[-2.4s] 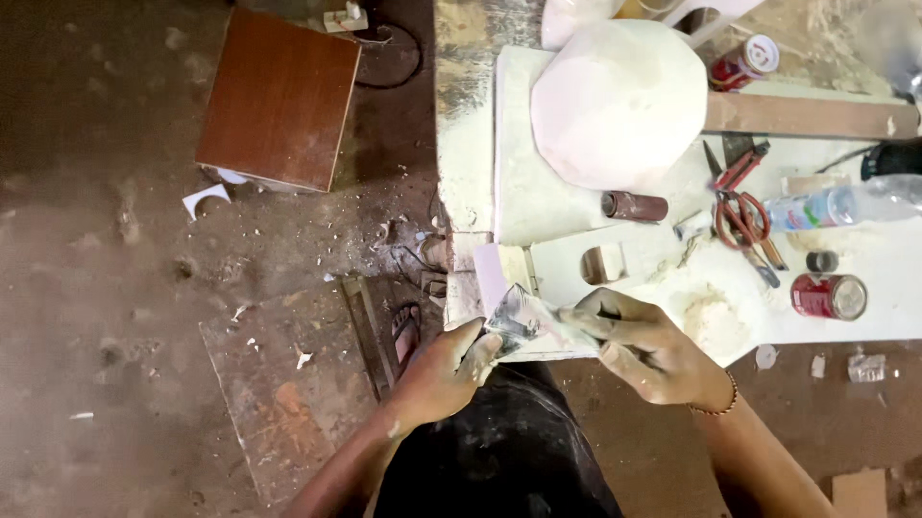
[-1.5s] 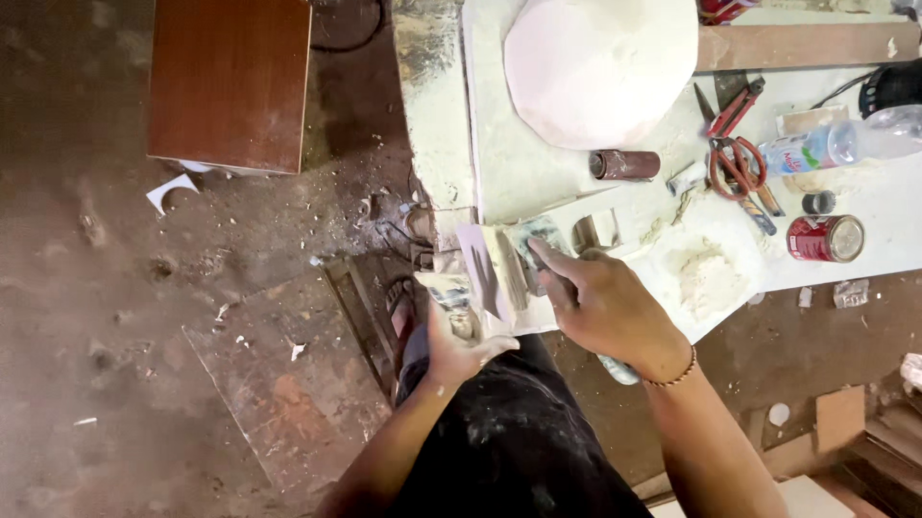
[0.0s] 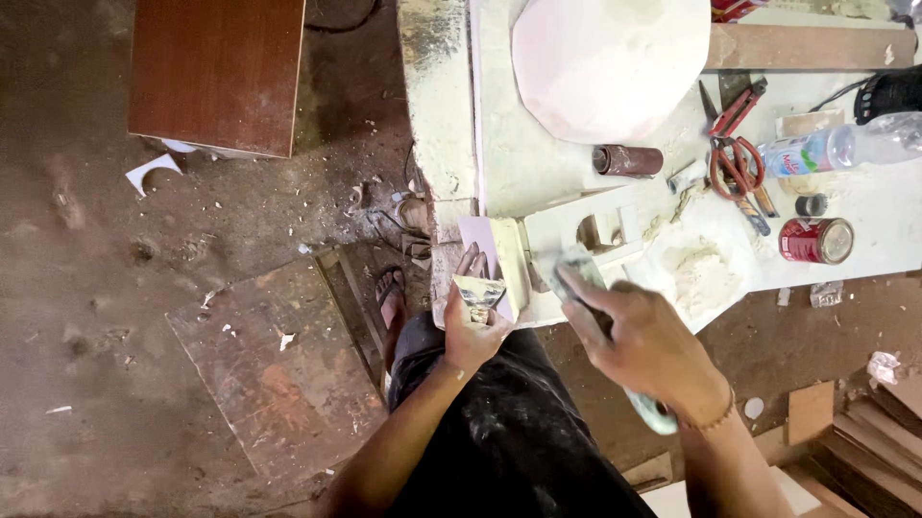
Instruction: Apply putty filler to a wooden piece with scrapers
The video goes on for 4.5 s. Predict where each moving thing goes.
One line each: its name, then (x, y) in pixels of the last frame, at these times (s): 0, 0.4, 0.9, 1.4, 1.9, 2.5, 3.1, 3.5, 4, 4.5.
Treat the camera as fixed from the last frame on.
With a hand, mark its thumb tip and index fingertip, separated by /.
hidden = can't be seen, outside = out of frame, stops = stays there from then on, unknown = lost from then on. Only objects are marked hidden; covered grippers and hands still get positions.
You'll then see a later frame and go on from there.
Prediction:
green-handled putty scraper: (594, 299) (582, 358) (546, 271) (561, 358) (544, 347) (531, 320) (522, 286) (535, 355) (538, 355) (550, 270)
putty-covered metal scraper: (480, 299) (481, 298) (430, 263) (449, 254) (453, 262) (454, 257) (456, 259) (453, 258) (454, 262) (461, 279)
white wooden piece with arched opening: (559, 249) (561, 246) (587, 247) (570, 249) (566, 248) stops
left hand: (510, 308)/(482, 256) (519, 308)/(484, 256) (493, 274)/(469, 237) (489, 271)/(474, 234) (498, 290)/(476, 288) (495, 281)/(471, 280) (503, 292)/(484, 287) (494, 289)/(475, 287) (497, 287)/(478, 282) (503, 305)/(486, 302)
right hand: (565, 317)/(551, 279) (564, 361)/(555, 337) (548, 291)/(533, 277) (569, 374)/(542, 318) (545, 357)/(527, 332) (534, 331)/(522, 294) (525, 304)/(517, 290) (546, 365)/(533, 348) (544, 365)/(528, 320) (534, 296)/(526, 267)

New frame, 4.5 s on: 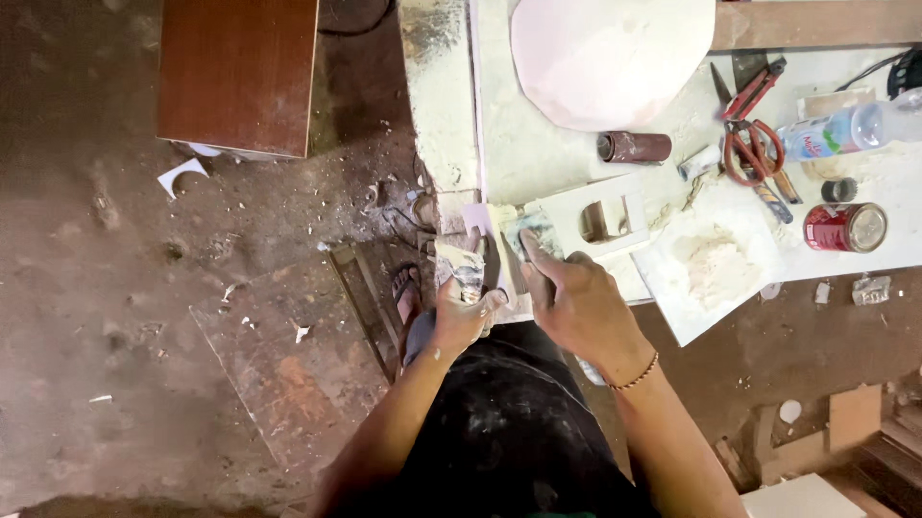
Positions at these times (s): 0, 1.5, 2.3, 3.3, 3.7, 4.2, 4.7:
green-handled putty scraper: (545, 256) (549, 252) (624, 193) (553, 158) (562, 136) (576, 200) (561, 221)
putty-covered metal scraper: (464, 270) (465, 270) (467, 308) (494, 331) (491, 326) (456, 252) (457, 244)
white wooden piece with arched opening: (562, 233) (559, 233) (569, 233) (575, 216) (572, 213) (568, 227) (565, 234)
left hand: (505, 296)/(489, 294) (504, 294)/(487, 269) (528, 340)/(479, 268) (531, 289)/(504, 284) (529, 293)/(500, 285) (494, 259)/(488, 273) (497, 261)/(480, 267)
right hand: (528, 282)/(522, 254) (539, 276)/(526, 251) (628, 212)/(589, 181) (574, 146)/(550, 171) (594, 145)/(573, 155) (584, 209)/(607, 226) (576, 223)/(581, 244)

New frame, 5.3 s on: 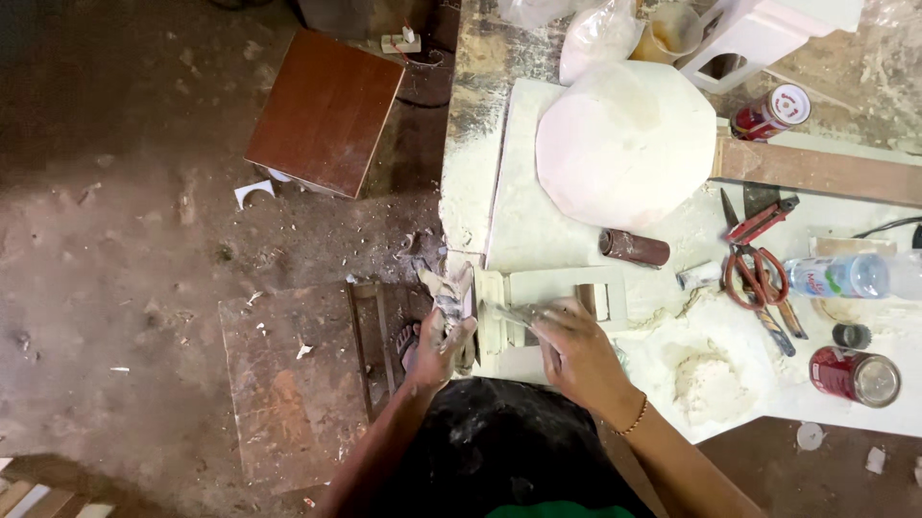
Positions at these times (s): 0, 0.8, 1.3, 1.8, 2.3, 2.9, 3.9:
green-handled putty scraper: (521, 319) (513, 482) (632, 491) (546, 456) (542, 438) (570, 447) (530, 323)
putty-covered metal scraper: (444, 294) (450, 386) (458, 419) (489, 452) (498, 462) (462, 423) (455, 337)
left hand: (474, 324)/(459, 315) (439, 386)/(448, 368) (443, 430)/(451, 413) (492, 489)/(468, 448) (501, 490)/(498, 511) (459, 443)/(454, 419) (498, 363)/(457, 346)
right hand: (537, 328)/(533, 339) (526, 472)/(493, 498) (626, 477)/(593, 489) (571, 455)/(538, 445) (568, 438)/(532, 426) (574, 445)/(565, 415) (551, 344)/(529, 314)

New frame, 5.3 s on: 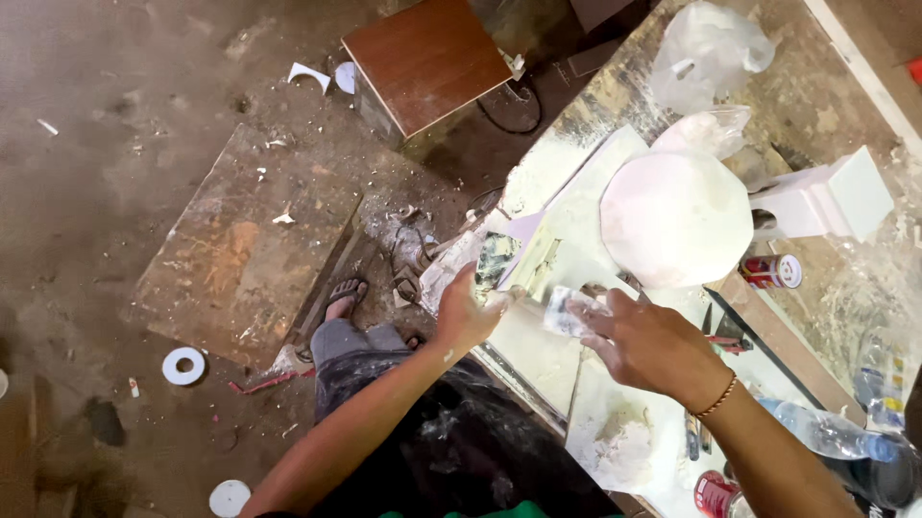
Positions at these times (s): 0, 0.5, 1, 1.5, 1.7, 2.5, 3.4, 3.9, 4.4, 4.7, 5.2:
green-handled putty scraper: (579, 317) (585, 285) (586, 255) (580, 278) (573, 272) (579, 278) (575, 269) (577, 256) (583, 290) (582, 296) (576, 290)
right hand: (581, 340)/(578, 325) (598, 304)/(577, 292) (603, 280)/(575, 265) (595, 297)/(573, 283) (584, 300)/(571, 291) (590, 304)/(571, 286) (584, 294)/(574, 279) (586, 277)/(587, 276) (587, 312)/(587, 301) (582, 321)/(579, 299) (580, 312)/(578, 306)

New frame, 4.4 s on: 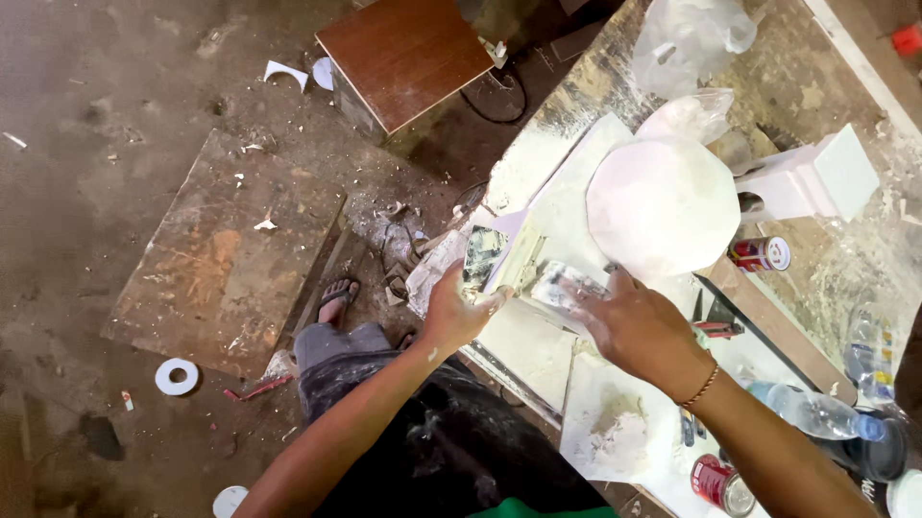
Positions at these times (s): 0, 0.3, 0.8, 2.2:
green-handled putty scraper: (573, 292) (573, 298) (567, 290) (561, 266)
right hand: (578, 315)/(578, 303) (573, 323)/(570, 301) (572, 313)/(569, 306) (567, 281)/(567, 270)

